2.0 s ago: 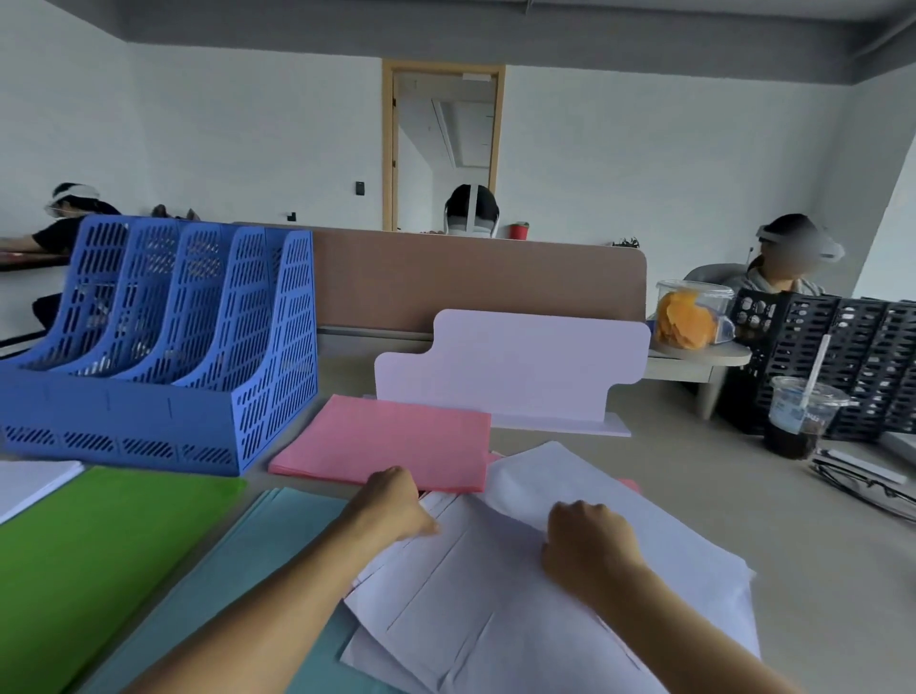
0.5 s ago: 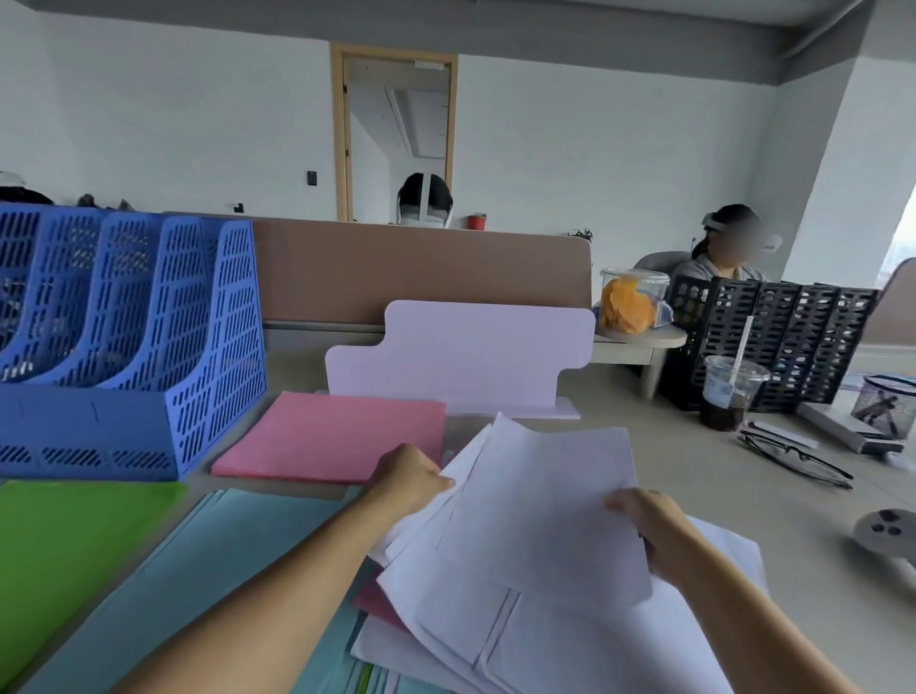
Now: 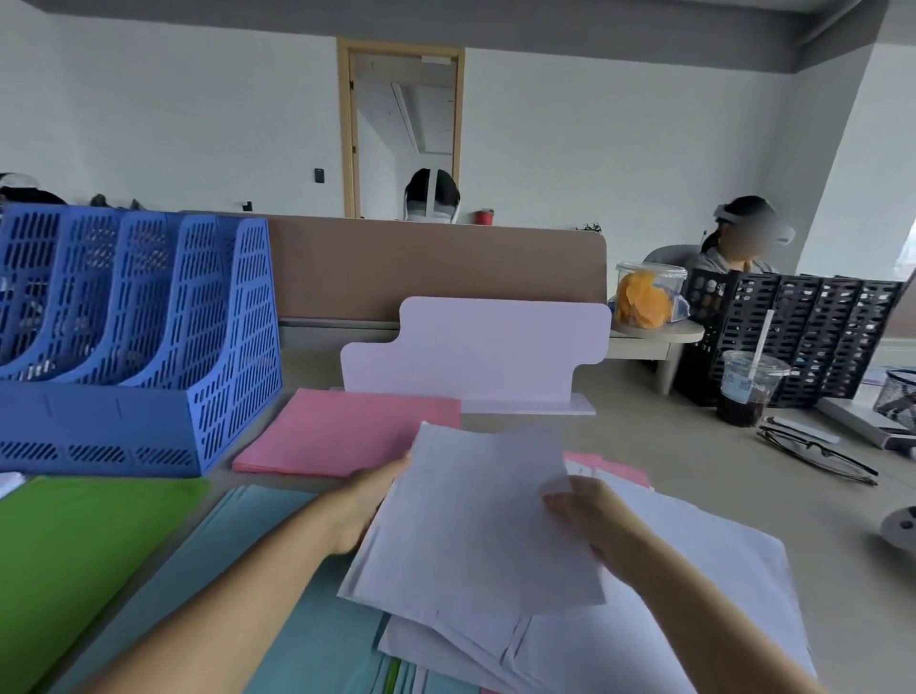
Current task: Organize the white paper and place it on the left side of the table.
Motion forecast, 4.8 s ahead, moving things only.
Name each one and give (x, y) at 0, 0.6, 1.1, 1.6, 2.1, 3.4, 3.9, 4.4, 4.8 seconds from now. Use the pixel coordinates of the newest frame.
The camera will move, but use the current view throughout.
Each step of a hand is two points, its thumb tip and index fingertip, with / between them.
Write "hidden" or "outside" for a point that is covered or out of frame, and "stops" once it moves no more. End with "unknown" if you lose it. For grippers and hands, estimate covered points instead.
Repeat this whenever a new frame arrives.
stack of white paper: (479, 529) (468, 552) (464, 549) (472, 505) (462, 517) (425, 479) (400, 421) (473, 426) (471, 402)
pink paper sheets: (608, 469) (608, 469) (594, 475) (600, 505) (582, 508) (580, 473) (534, 529) (522, 590) (522, 590)
left hand: (423, 465)/(429, 492) (432, 518)/(428, 518) (435, 524)/(431, 513) (427, 509)/(418, 487) (433, 512)/(429, 491) (366, 484)/(367, 484) (363, 470)/(371, 478) (413, 408)/(412, 394) (416, 354)/(404, 331)
right hand: (540, 505)/(531, 505) (516, 472)/(539, 455) (504, 445)/(517, 426) (581, 466)/(593, 465) (558, 473)/(562, 472) (624, 476)/(625, 476) (576, 497)/(608, 468) (539, 402)/(533, 389) (543, 351)/(548, 332)

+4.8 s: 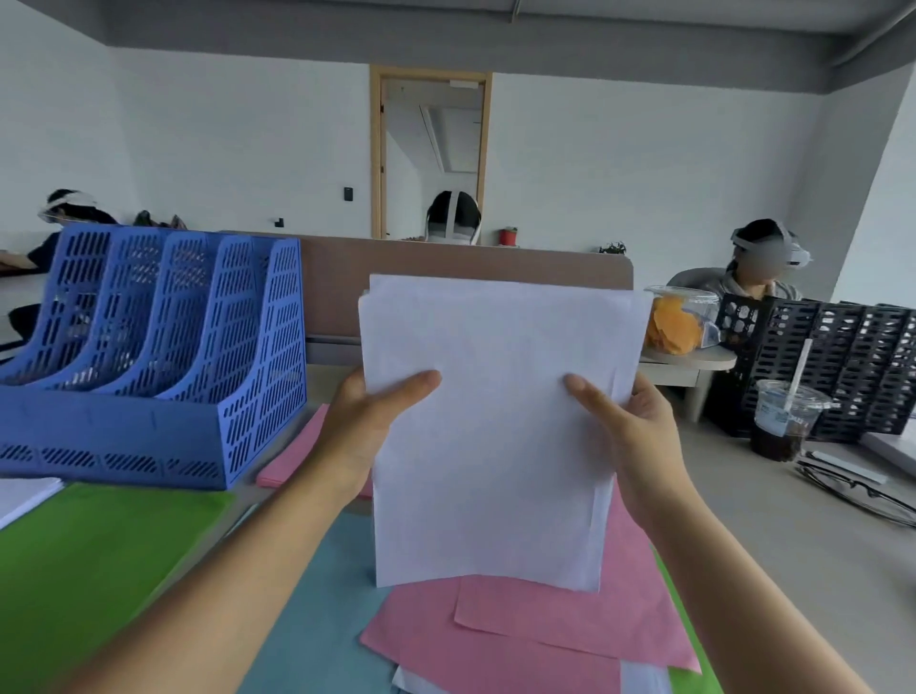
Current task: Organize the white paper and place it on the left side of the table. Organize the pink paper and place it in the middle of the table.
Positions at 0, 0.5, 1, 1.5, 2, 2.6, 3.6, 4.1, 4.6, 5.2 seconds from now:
stack of white paper: (497, 432) (511, 430) (511, 430) (310, 328) outside outside (46, 492) stops
pink paper sheets: (544, 622) (544, 622) (544, 622) (544, 622) (544, 622) (544, 622) (544, 622) (549, 582) (604, 574) (567, 500)
left hand: (442, 380)/(430, 356) (470, 490)/(460, 468) (453, 465)/(448, 448) (247, 379)/(239, 364) outside outside (324, 440)/(312, 411) (471, 541)/(454, 510) (515, 491)/(510, 501) (508, 482)/(511, 469)
right hand: (570, 381)/(575, 360) (524, 468)/(535, 467) (517, 449)/(530, 442) (332, 359)/(341, 353) outside outside (372, 447)/(350, 448) (543, 529)/(543, 479) (570, 520)/(575, 489) (616, 471)/(652, 468)

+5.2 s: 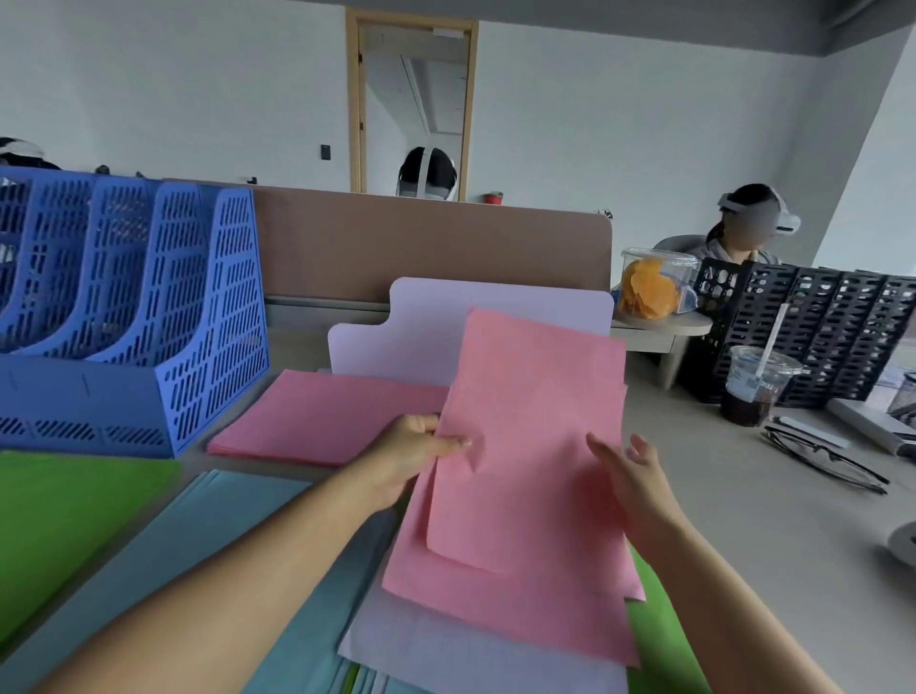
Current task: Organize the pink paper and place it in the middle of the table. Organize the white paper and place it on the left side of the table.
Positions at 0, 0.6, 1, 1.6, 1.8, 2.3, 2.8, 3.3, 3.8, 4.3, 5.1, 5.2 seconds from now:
pink paper sheets: (527, 465) (521, 382) (493, 402) (364, 354) (355, 415) (350, 415) (297, 417) stops
stack of white paper: (479, 644) (479, 644) (479, 644) (479, 644) (479, 644) (489, 527) (530, 495) (463, 442) (460, 468) (443, 429) (385, 433) (362, 435)
green paper sheets: (661, 637) (661, 637) (661, 637) (661, 637) (661, 637) (661, 637) (661, 637) (661, 637) (580, 595) (566, 577) (533, 546) (533, 546)
left hand: (470, 447)/(474, 434) (462, 378)/(441, 334) (441, 371)/(442, 361) (339, 357)/(377, 337) (325, 421)/(363, 404) (402, 458)/(386, 418) (467, 474)/(447, 440) (450, 439)/(452, 442) (425, 458)/(435, 446) (409, 438)/(422, 431) (401, 433)/(420, 434) (398, 431)/(422, 431)
right hand: (583, 436)/(620, 433) (576, 368)/(585, 350) (545, 400)/(548, 381) (516, 497)/(558, 443) (525, 494)/(572, 448) (535, 497)/(572, 450) (622, 442)/(621, 437) (561, 440)/(546, 432) (599, 473)/(606, 488) (576, 495)/(604, 516) (451, 528)/(422, 522) (429, 531)/(401, 529)

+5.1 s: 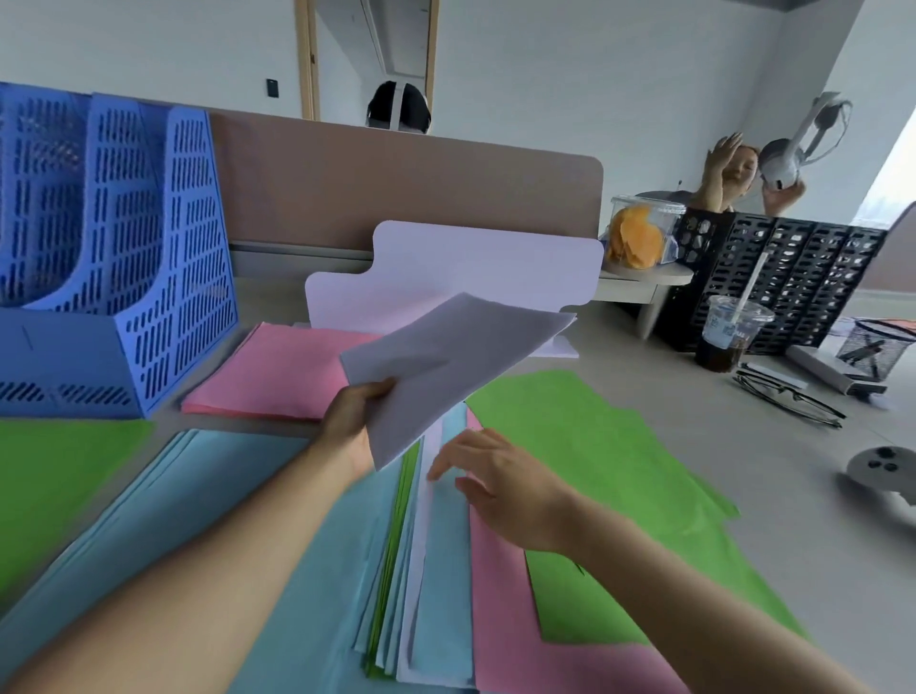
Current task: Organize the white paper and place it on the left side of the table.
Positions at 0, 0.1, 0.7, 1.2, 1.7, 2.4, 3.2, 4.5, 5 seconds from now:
stack of white paper: (444, 365) (442, 365) (426, 357) (428, 360) (431, 361) (435, 358) (438, 350) (544, 303) (516, 324)
left hand: (400, 383)/(421, 384) (397, 382)/(425, 380) (391, 384)/(407, 380) (396, 382)/(415, 376) (401, 380)/(418, 376) (400, 381)/(419, 385) (392, 381)/(409, 390) (451, 317)/(459, 295) (468, 406)/(462, 396)
right hand: (461, 475)/(431, 471) (439, 479)/(409, 479) (429, 509)/(457, 443) (457, 484)/(492, 450) (514, 478)/(517, 433) (532, 432)/(549, 439) (559, 355)/(530, 371) (602, 317)/(604, 286) (552, 362)/(552, 358)

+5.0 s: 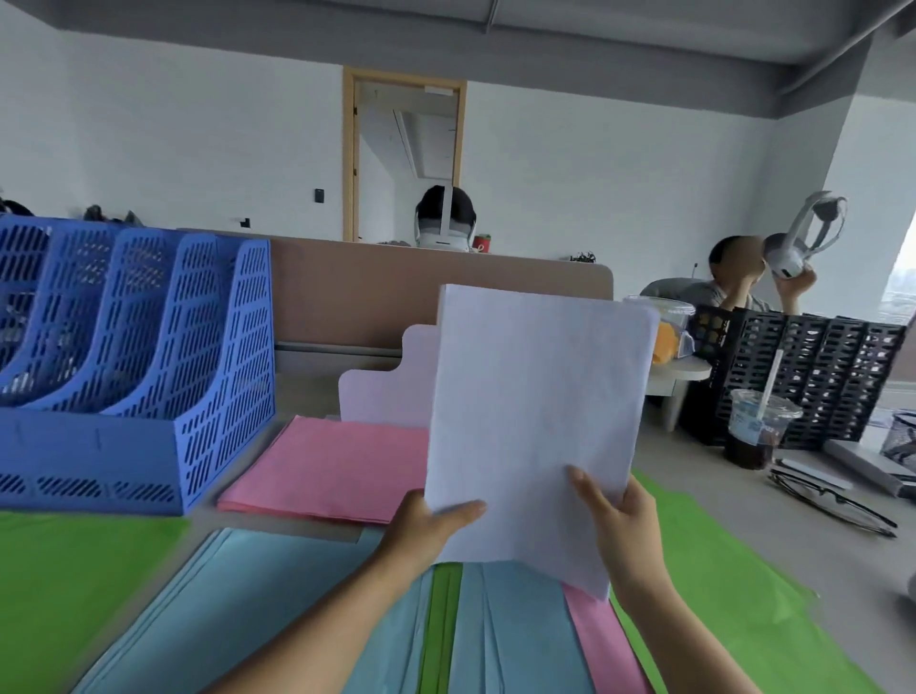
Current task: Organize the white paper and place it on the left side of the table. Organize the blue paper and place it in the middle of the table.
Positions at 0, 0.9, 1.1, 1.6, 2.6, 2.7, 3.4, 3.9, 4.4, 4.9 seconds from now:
stack of white paper: (532, 436) outside outside outside outside stops
stack of light blue paper: (508, 630) (508, 630) (508, 630) (508, 630) (508, 630) (508, 630) (508, 630) (508, 630) (561, 661) (554, 636)
left hand: (490, 512)/(483, 501) outside outside outside (321, 635)/(339, 536) (314, 632)/(332, 535) (399, 579)/(370, 529) (447, 586)/(443, 545) (502, 551)/(485, 562) (516, 518)/(520, 531)
right hand: (571, 469)/(570, 465) (48, 436)/(40, 440) outside outside (420, 574)/(413, 545) (422, 577)/(414, 541) (456, 589)/(446, 543) (489, 577)/(503, 555) (536, 555)/(528, 530) (533, 515)/(548, 483)

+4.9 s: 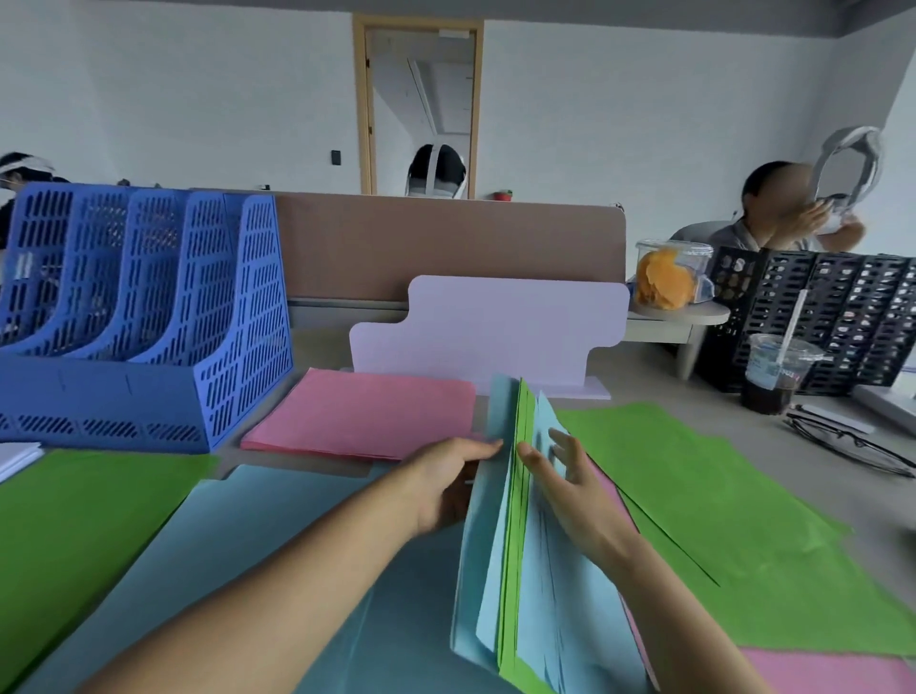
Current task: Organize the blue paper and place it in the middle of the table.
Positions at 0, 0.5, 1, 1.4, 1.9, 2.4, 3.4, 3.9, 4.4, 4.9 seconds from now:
stack of light blue paper: (537, 551) (419, 458) (395, 484) (397, 490) (397, 505) (398, 487) (413, 503) (385, 504) (388, 502) (390, 499)
left hand: (509, 451)/(515, 464) (402, 368)/(420, 372) (330, 442)/(349, 452) (334, 454)/(344, 431) (327, 475)/(334, 429) (338, 431)/(354, 436) (339, 466)/(327, 427) (324, 466)/(325, 404) stops
right hand: (522, 445)/(544, 421) (504, 522)/(541, 463) (487, 521)/(533, 473) (509, 511)/(533, 478) (520, 378)/(515, 384) (461, 316)/(437, 326) (471, 425)/(462, 447) (507, 496)/(512, 446) (500, 513)/(509, 476) (530, 487)/(529, 462)

